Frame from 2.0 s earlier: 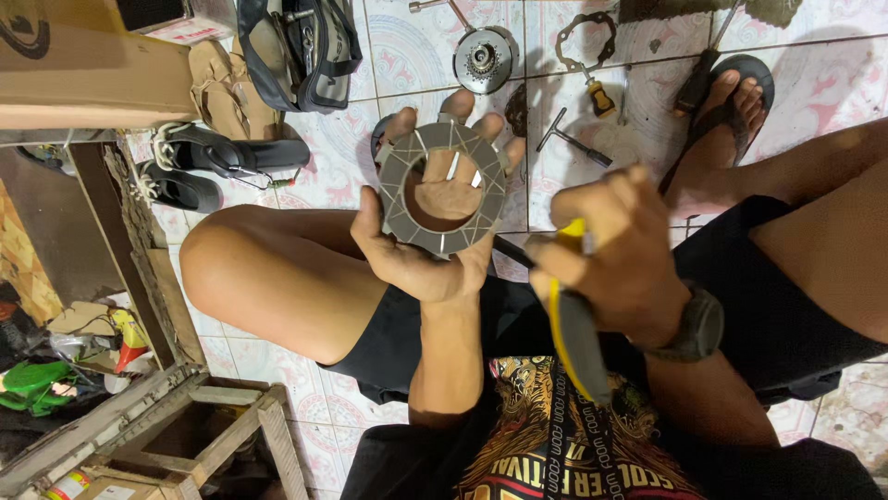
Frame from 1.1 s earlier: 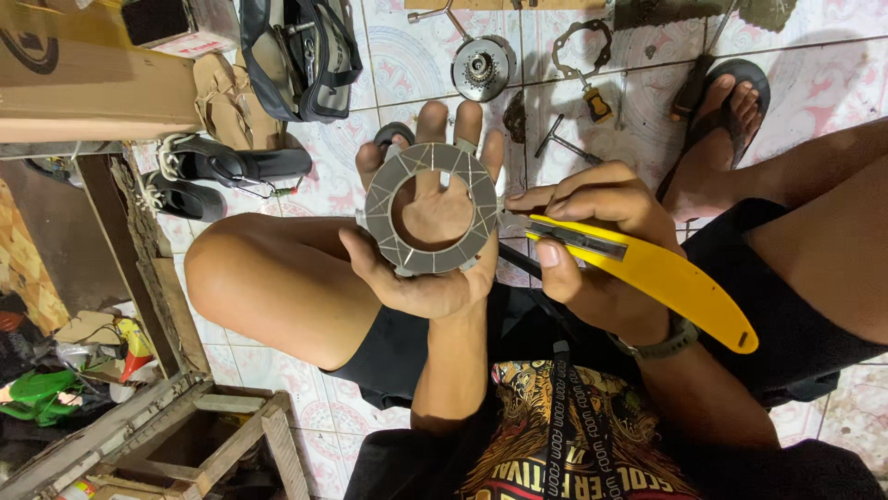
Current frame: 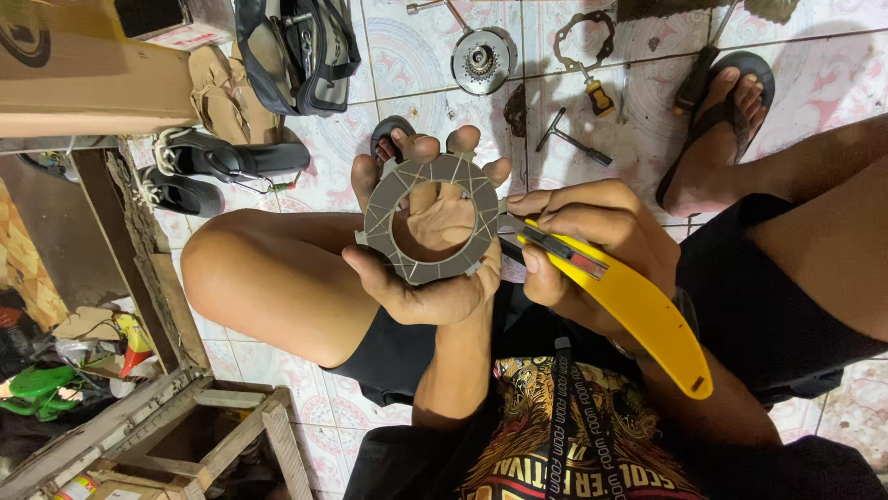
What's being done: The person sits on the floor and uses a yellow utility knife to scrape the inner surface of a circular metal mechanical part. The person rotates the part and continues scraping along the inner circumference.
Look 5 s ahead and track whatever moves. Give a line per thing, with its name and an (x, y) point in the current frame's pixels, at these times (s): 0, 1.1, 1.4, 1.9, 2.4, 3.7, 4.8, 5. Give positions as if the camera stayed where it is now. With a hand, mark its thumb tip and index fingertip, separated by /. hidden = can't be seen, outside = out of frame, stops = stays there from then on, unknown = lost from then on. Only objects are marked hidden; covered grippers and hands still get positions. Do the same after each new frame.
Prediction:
yellow utility knife: (627, 294) (597, 304) (595, 302) (596, 303) (605, 296) stops
right hand: (533, 256)/(553, 235) (515, 264)/(529, 234) (511, 267)/(522, 239) (510, 269)/(520, 237) (513, 266)/(524, 234) stops

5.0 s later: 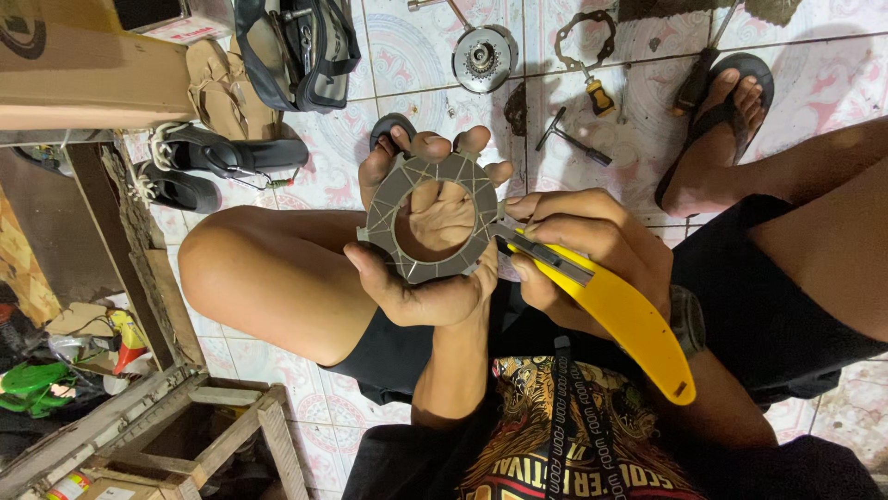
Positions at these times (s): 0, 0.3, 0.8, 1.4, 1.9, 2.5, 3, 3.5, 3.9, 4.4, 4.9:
yellow utility knife: (615, 299) (612, 301) (619, 296) (618, 297) (621, 300) (628, 301) (624, 306) (621, 319) (621, 320) (709, 273) (649, 317)
left hand: (353, 252)/(383, 169) (359, 256)/(385, 169) (361, 258)/(385, 172) (358, 255)/(384, 169) (358, 258)/(384, 171) (359, 259)/(383, 175) (356, 260)/(379, 178) (349, 258)/(375, 179) (352, 258)/(376, 176) (338, 266)/(369, 183) (341, 263)/(366, 181)
right hand: (520, 262)/(535, 235) (518, 261)/(533, 234) (522, 261)/(537, 231) (523, 264)/(539, 235) (524, 265)/(543, 236) (531, 264)/(551, 236) (525, 266)/(548, 238) (525, 272)/(545, 245) (529, 275)/(548, 243) (586, 273)/(597, 239) (535, 292)/(553, 252)

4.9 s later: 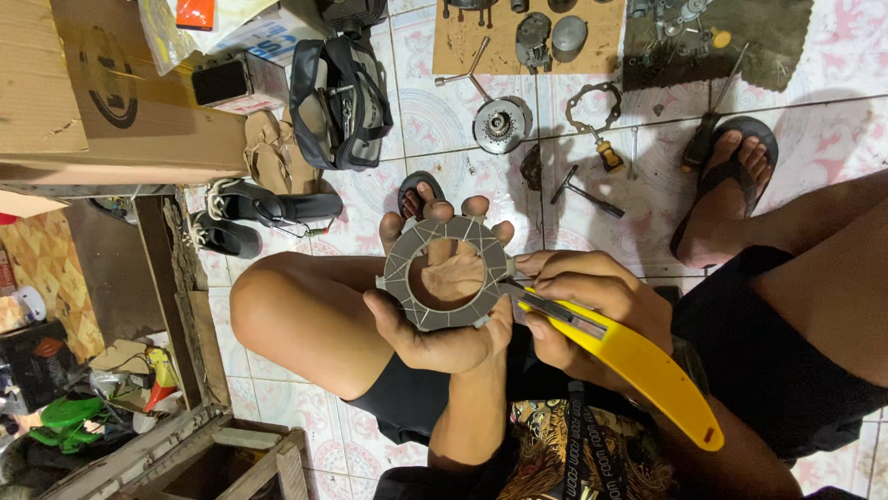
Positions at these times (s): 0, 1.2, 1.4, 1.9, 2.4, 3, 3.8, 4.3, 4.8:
grooved ring-shaped clutch plate: (445, 272) (451, 272) (452, 273) (452, 271) (455, 273) (453, 272) (454, 272) (455, 269) (461, 263)
yellow utility knife: (633, 350) (600, 364) (602, 365) (599, 367) (604, 364) (594, 369) (680, 313) (653, 334) (629, 336)
left hand: (370, 299)/(394, 232) (379, 301)/(401, 235) (379, 301)/(404, 234) (380, 301)/(402, 233) (382, 302)/(406, 235) (381, 297)/(405, 230) (378, 288)/(406, 222) (376, 290)/(417, 213) (396, 282)/(425, 199)
right hand: (534, 327)/(549, 293) (516, 332)/(529, 299) (519, 328)/(534, 297) (522, 328)/(534, 298) (525, 326)/(538, 297) (514, 333)/(524, 304) (572, 310)/(582, 279) (551, 322)/(564, 284) (537, 311)/(544, 283)

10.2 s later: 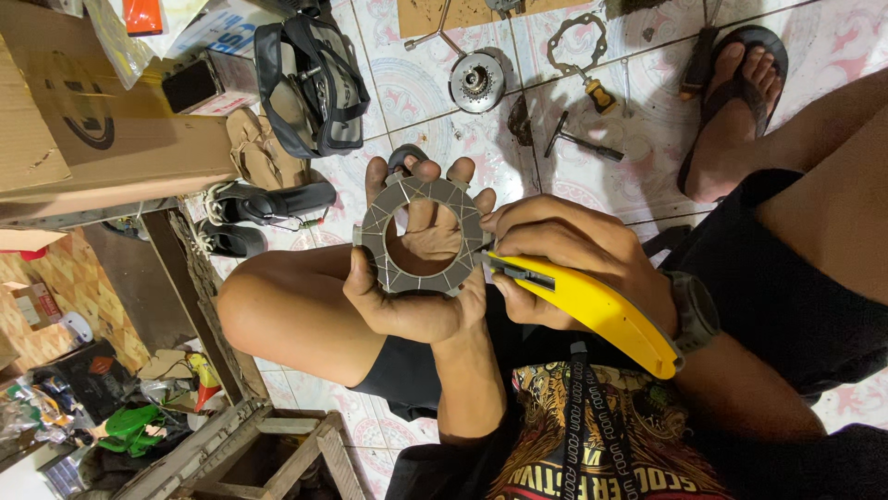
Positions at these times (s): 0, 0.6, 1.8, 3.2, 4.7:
grooved ring-shaped clutch plate: (422, 235) (424, 233) (427, 233) (411, 223) (444, 231)
yellow utility knife: (588, 299) (589, 298) (587, 299) (553, 328) (618, 273)
left hand: (362, 261)/(383, 173) (364, 259)/(384, 171) (367, 257)/(389, 168) (345, 251)/(365, 162) (363, 255)/(393, 201)
right hand: (497, 287)/(500, 252) (499, 289)/(503, 256) (504, 289)/(499, 253) (518, 299)/(488, 283) (510, 249)/(525, 227)

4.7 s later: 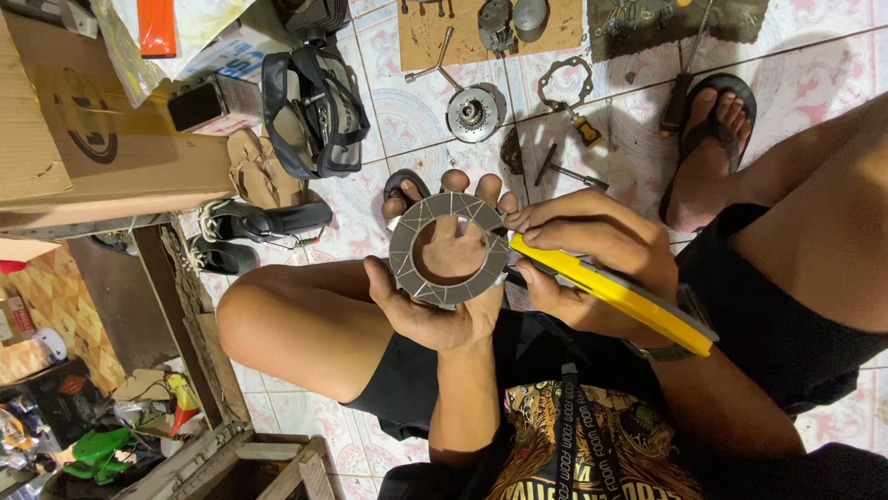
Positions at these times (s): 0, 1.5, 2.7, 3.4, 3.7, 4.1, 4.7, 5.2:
yellow utility knife: (608, 289) (603, 311) (601, 311) (603, 306) (645, 329) (564, 344) (674, 285) (612, 287)
left hand: (371, 269)/(402, 219) (380, 287)/(401, 238) (383, 288)/(404, 237) (382, 289)/(404, 237) (370, 289)/(391, 237) (372, 283)/(388, 220) (378, 274)/(389, 190) (372, 278)/(404, 231)
right hand: (509, 266)/(524, 246) (520, 284)/(525, 261) (516, 283)/(520, 260) (518, 282)/(518, 257) (555, 284)/(537, 259) (510, 273)/(492, 250) (602, 243)/(585, 223) (516, 264)/(525, 234)

